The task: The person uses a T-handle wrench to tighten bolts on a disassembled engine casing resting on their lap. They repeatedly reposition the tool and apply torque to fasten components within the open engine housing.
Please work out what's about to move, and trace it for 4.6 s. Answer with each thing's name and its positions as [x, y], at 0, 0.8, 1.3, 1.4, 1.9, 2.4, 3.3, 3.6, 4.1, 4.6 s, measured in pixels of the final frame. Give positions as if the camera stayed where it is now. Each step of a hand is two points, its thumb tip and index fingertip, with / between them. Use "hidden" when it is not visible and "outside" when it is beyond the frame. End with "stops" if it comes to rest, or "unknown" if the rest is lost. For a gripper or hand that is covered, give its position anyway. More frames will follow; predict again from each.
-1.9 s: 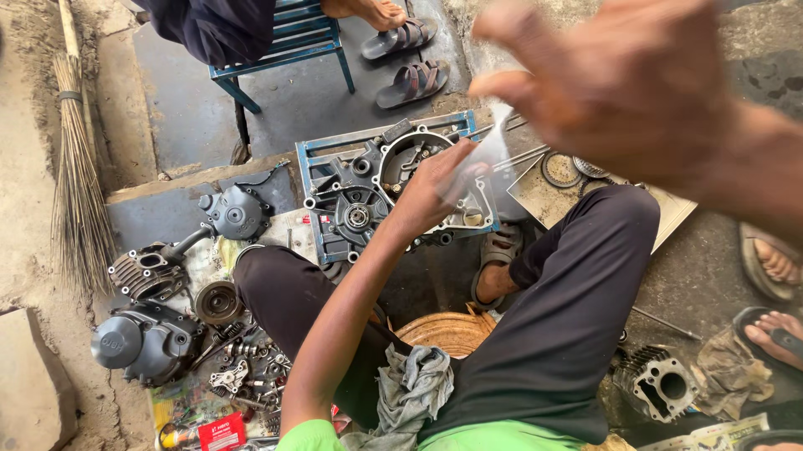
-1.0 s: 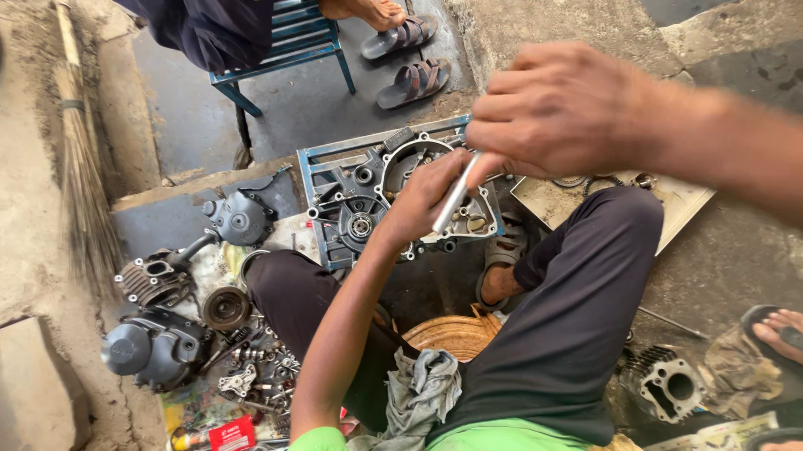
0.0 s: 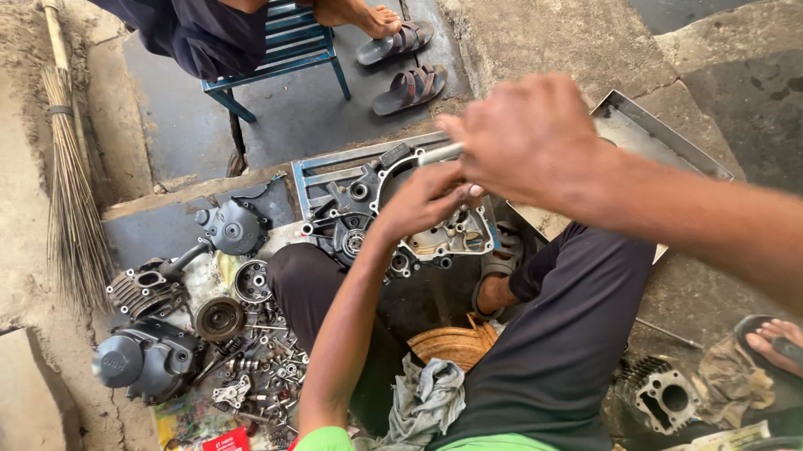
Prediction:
slim steel T-handle wrench: [467, 157] [483, 194] [445, 223] [420, 220] [409, 221] [383, 210] [401, 240] [386, 241] [399, 244] [399, 230]
left hand: [473, 194]/[480, 179] [463, 216]/[467, 207] [432, 232]/[439, 224] [419, 225]/[426, 219] [412, 229]/[414, 221] [412, 216]/[404, 210] [413, 248]/[415, 242] [410, 245]/[412, 229] [406, 255]/[410, 252] [406, 249]/[407, 246]
right hand: [466, 159]/[504, 149] [501, 207]/[504, 186] [473, 208]/[446, 208] [450, 203]/[426, 205] [406, 217]/[394, 209] [389, 213]/[391, 167] [425, 233]/[435, 212] [426, 242]/[352, 230] [412, 243]/[410, 218] [395, 227]/[415, 208]

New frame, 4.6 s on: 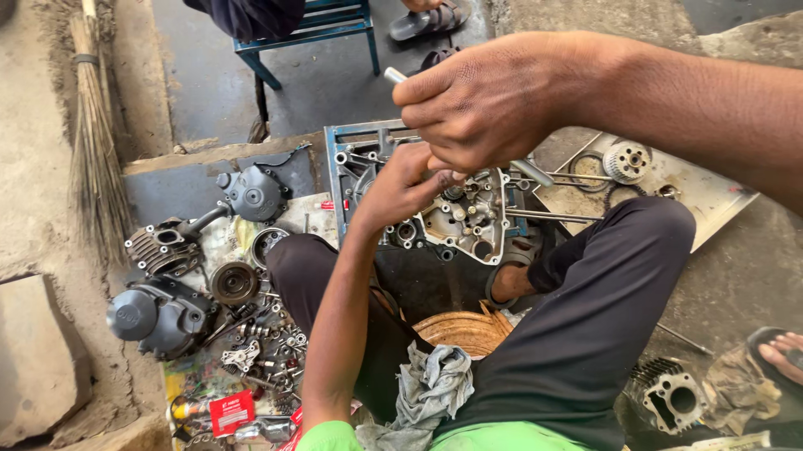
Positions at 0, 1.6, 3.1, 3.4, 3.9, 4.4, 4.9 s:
slim steel T-handle wrench: [462, 140] [343, 155] stops
thicker steel T-handle wrench: [683, 338] hidden [756, 319] [671, 239] [396, 67] [381, 78] [381, 119]
left hand: [458, 173]/[458, 174] [334, 138]/[346, 139] [494, 245]/[505, 224] [506, 226]/[541, 225] [309, 111]/[295, 76] [348, 141]/[296, 79] [359, 146]/[323, 83]
right hand: [457, 136]/[486, 111] [541, 213]/[529, 178] outside [682, 226]/[685, 238] [346, 97]/[339, 101] [337, 99]/[335, 104] [345, 147]/[342, 147]

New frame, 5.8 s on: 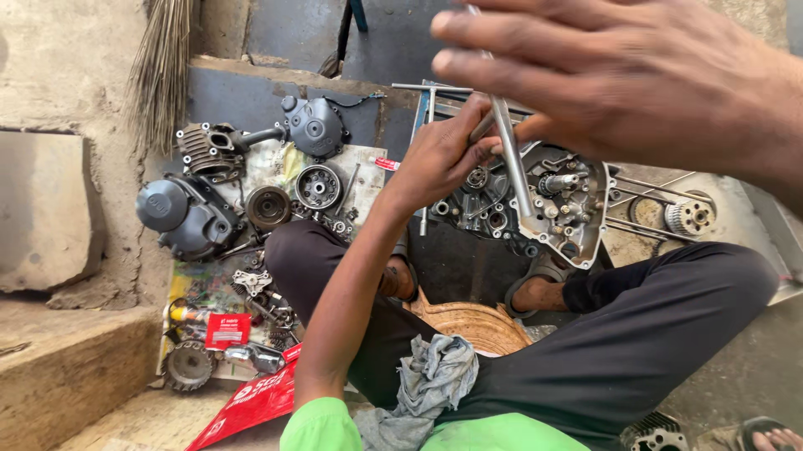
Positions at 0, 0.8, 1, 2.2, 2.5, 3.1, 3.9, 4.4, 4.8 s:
thicker steel T-handle wrench: [492, 115] [509, 123] [500, 137] [439, 181] [456, 157] [486, 51] [446, 84] [454, 50] [475, 62]
left hand: [500, 139]/[500, 114] [495, 156]/[509, 130] [482, 152]/[500, 145] [429, 214]/[425, 222] [444, 207]/[449, 194] [474, 108]/[471, 89] [452, 125]/[441, 110] [464, 104]/[454, 94] [454, 115]/[446, 112]
right hand: [522, 130]/[486, 57] [486, 142]/[527, 91] [470, 147]/[532, 103] [382, 197]/[491, 180] [542, 174]/[483, 146] [588, 14]/outside outside unknown

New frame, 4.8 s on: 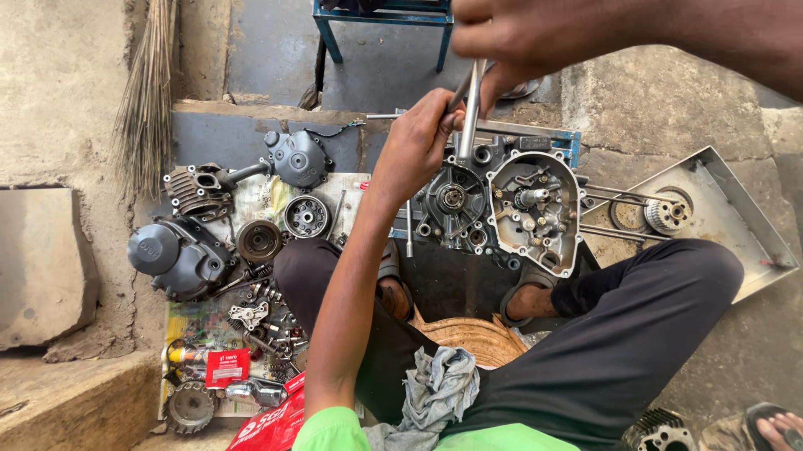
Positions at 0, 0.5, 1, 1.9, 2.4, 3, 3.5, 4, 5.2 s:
thicker steel T-handle wrench: [467, 81] [467, 98] [439, 132] [656, 144] [637, 133] [638, 122] [596, 125] [672, 151] [675, 120]
left hand: [458, 110]/[453, 109] [454, 122]/[457, 114] [430, 156]/[438, 133] [600, 171]/[590, 163] [584, 167]/[578, 159] [627, 142]/[619, 141] [587, 153]/[582, 144] [722, 177]/[713, 69] [707, 111]/[727, 108]
right hand: [502, 112]/[499, 44] [466, 134]/[484, 72] [413, 137]/[484, 120] [757, 124]/[742, 119] [734, 124]/[706, 121] [709, 113]/[681, 92] [592, 91]/[636, 102] [635, 166]/[657, 76] [646, 90]/[665, 83]

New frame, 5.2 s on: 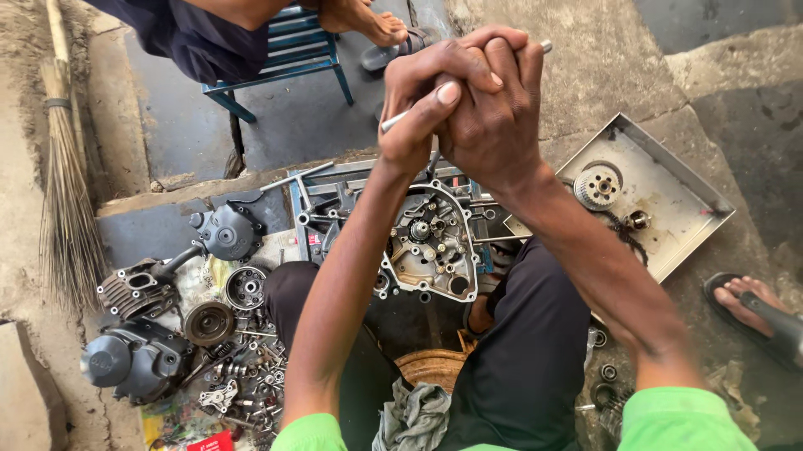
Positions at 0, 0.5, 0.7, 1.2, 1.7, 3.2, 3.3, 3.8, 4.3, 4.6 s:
thicker steel T-handle wrench: [454, 106] [456, 94] [405, 100] [393, 123] [386, 141] [388, 136] [390, 130] [387, 138] [379, 140] [376, 156]
left hand: [448, 99]/[489, 84] [453, 152]/[451, 123] [413, 150]/[412, 139] [404, 165]/[398, 155] [405, 175]/[398, 165] [383, 166]/[353, 82] [388, 194]/[322, 77] [428, 148]/[365, 60] [392, 148]/[388, 62] [421, 178]/[356, 73]
right hand: [430, 83]/[446, 72] [475, 72]/[454, 63] [422, 84]/[396, 80] [389, 95]/[368, 91] [388, 127]/[373, 144] [356, 133]/[404, 121] [348, 120]/[397, 121] [369, 140]/[396, 129] [350, 141]/[375, 123] [378, 152]/[379, 117]

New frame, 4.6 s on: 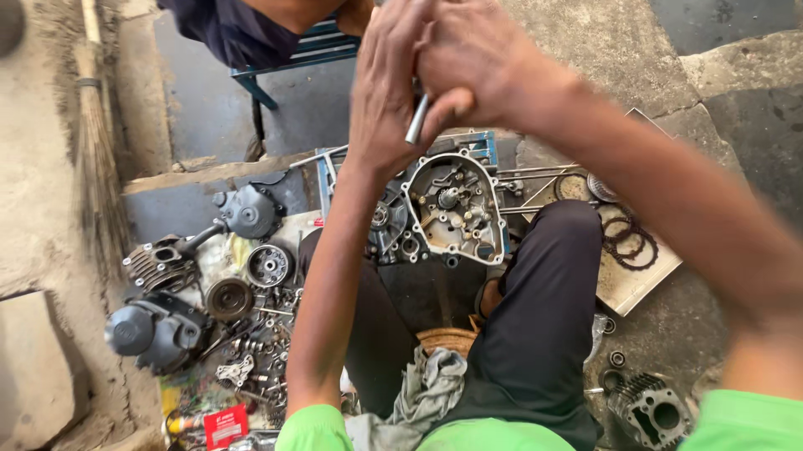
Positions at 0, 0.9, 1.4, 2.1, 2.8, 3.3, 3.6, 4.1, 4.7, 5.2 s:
thicker steel T-handle wrench: [423, 94] [388, 103] [376, 81] [345, 121] [357, 97] [358, 101] [359, 98] [358, 94] [461, 186] [528, 213]
left hand: [464, 106]/[417, 12] [398, 130]/[390, 122] [396, 92]/[384, 88] [384, 159]/[291, 67] [352, 72]/[352, 31] [372, 111]/[358, 38] [361, 76]/[365, 40] [336, 81]/[364, 50] [453, 216]/[461, 194] [507, 234]/[507, 220]
right hand: [420, 97]/[424, 64] [399, 84]/[386, 90] [357, 51]/[375, 40] [324, 97]/[365, 106] [335, 93]/[339, 81] [356, 106]/[356, 85] [347, 93]/[349, 80] [346, 83]/[352, 67] [476, 196]/[466, 186] [548, 228]/[517, 217]

